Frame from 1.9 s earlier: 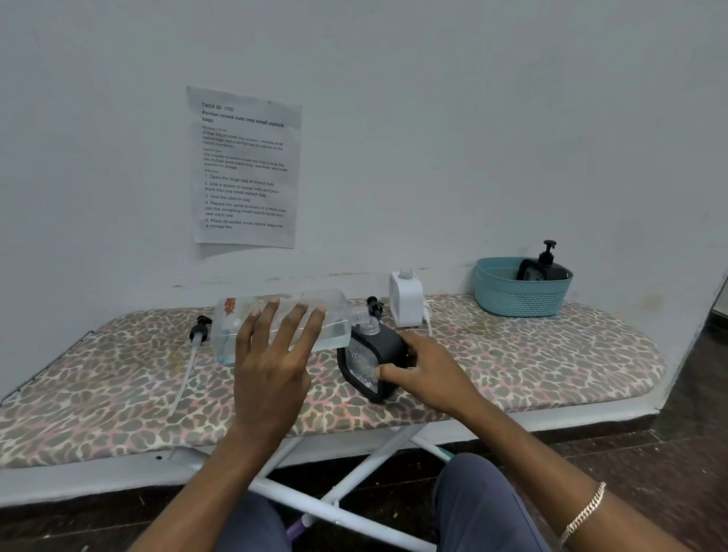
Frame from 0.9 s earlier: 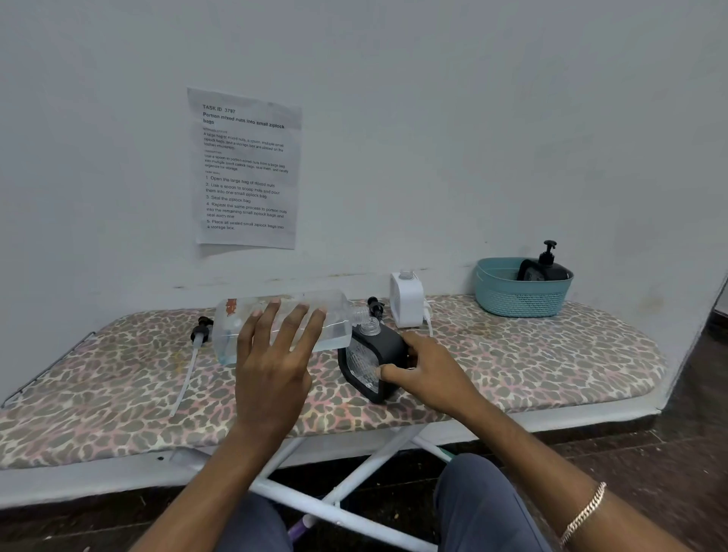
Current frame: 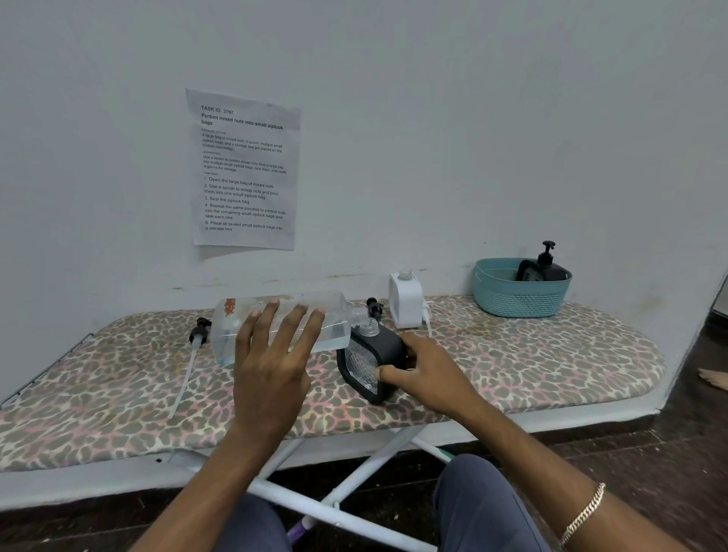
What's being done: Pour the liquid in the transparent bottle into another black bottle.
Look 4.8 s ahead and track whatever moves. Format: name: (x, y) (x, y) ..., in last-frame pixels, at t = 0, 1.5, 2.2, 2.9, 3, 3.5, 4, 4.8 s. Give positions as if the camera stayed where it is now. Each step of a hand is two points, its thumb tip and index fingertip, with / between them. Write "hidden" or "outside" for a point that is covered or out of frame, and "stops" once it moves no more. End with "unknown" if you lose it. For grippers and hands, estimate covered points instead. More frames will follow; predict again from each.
large transparent bottle: (290, 326) (290, 324) (290, 324) (290, 324) (290, 324) (290, 325) (289, 330) (249, 328)
left hand: (271, 358)/(302, 310) (271, 355)/(302, 309) (269, 357)/(302, 309) (269, 356)/(302, 308) (271, 355)/(303, 308) (270, 357)/(302, 310) (278, 357)/(302, 310) (270, 331)/(234, 317)

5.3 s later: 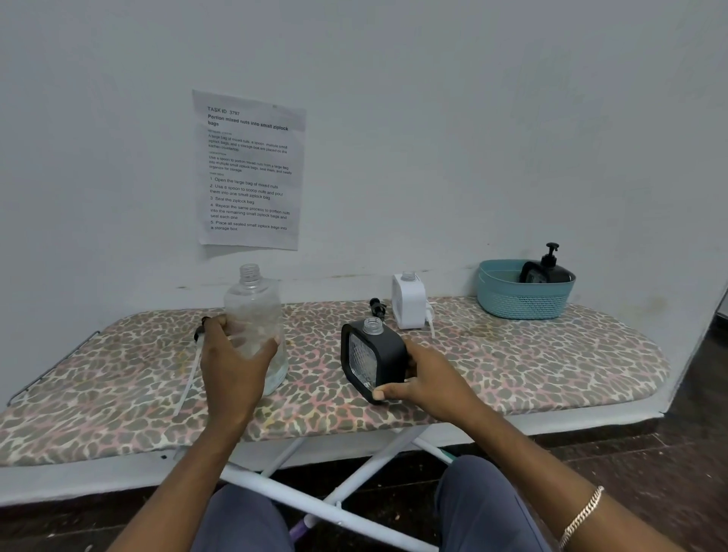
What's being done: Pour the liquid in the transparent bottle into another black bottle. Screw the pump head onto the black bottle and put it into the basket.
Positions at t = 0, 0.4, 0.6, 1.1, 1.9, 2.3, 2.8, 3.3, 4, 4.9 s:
black square dispenser bottle: (373, 362) (370, 362) (365, 360) (350, 357) (340, 351) stops
black pump head: (378, 307) (378, 307) (378, 307) (378, 307) (378, 307) (375, 313) (347, 273) (347, 232) (339, 304) (344, 308)
left hand: (279, 337)/(238, 323) (290, 315)/(222, 292) (337, 326)/(296, 306) (376, 367)/(337, 330) (343, 369)/(327, 348) (345, 366)/(324, 346) stops
right hand: (372, 391)/(383, 344) (367, 389)/(379, 348) (356, 388)/(372, 350) (373, 394)/(363, 358) (356, 289)/(364, 280) (369, 294)/(365, 295) (345, 279)/(356, 278) (352, 240)/(351, 230) (340, 316)/(340, 298) (336, 328)/(337, 309)

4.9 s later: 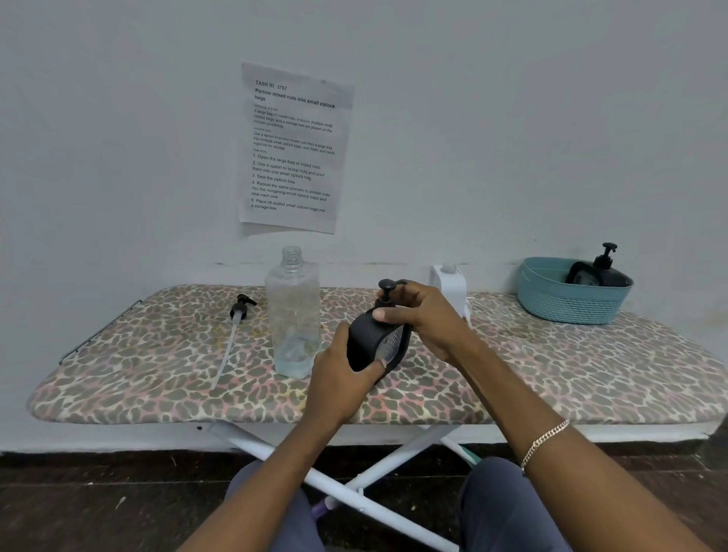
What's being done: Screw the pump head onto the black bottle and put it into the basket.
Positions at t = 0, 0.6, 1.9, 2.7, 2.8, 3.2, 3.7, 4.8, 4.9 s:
black square dispenser bottle: (379, 343) (378, 344) (377, 345) (369, 344) (370, 345) (380, 346) (390, 347) (564, 242) (574, 236)
black pump head: (387, 297) (385, 299) (386, 297) (383, 299) (385, 299) (386, 304) (394, 308) (583, 192) (594, 190)
left hand: (381, 358)/(363, 329) (381, 357)/(356, 321) (383, 358)/(364, 331) (380, 355)/(364, 341) (384, 359)/(367, 337) (383, 359)/(368, 324) (381, 358)/(361, 324) (548, 236)/(536, 220) (558, 230)/(544, 216)
right hand: (376, 316)/(377, 297) (363, 316)/(374, 302) (372, 314)/(374, 299) (368, 305)/(374, 291) (371, 308)/(375, 295) (384, 336)/(388, 295) (407, 340)/(398, 308) (581, 224)/(599, 226) (589, 220)/(607, 224)

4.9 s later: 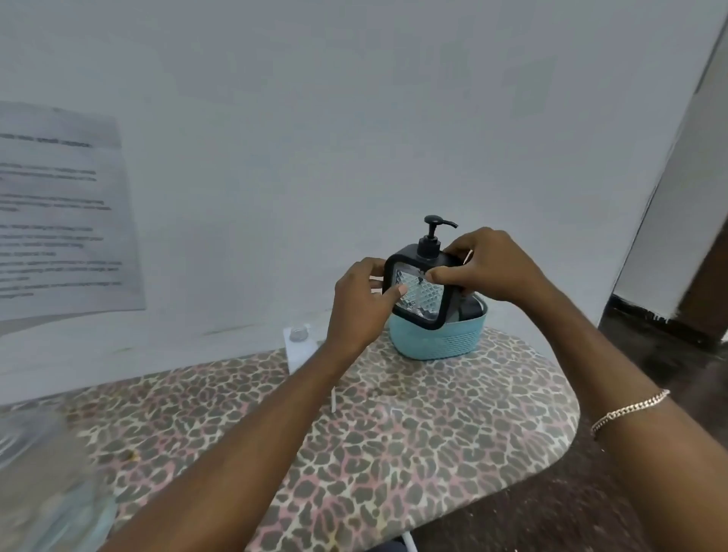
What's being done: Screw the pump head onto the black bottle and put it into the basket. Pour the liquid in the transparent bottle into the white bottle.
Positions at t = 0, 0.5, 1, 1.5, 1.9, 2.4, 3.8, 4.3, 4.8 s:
large transparent bottle: (48, 489) (48, 489) (48, 489) (48, 489) (48, 489) (48, 489) (48, 489) (35, 491) (59, 477)
black square dispenser bottle: (421, 288) (442, 293) (438, 304) stops
black pump head: (431, 237) (448, 259) (444, 280) (443, 288) stops
white square dispenser bottle: (300, 349) (300, 349) (300, 349) (300, 349) (300, 349) (300, 349) (296, 366) (275, 422) (267, 448)
left hand: (402, 285)/(388, 267) (431, 299)/(427, 284) (421, 318)/(430, 312) (430, 315)/(428, 313) (427, 318)/(425, 318) (386, 334)/(379, 305) (28, 512)/outside (60, 495)/outside (65, 503)/outside
right hand: (429, 275)/(448, 275) (439, 283)/(461, 296) (431, 298)/(450, 307) (430, 306)/(449, 308) (431, 308)/(448, 303) (398, 319)/(414, 300) (278, 384)/(309, 367) (255, 450)/(284, 415) (246, 486)/(276, 432)

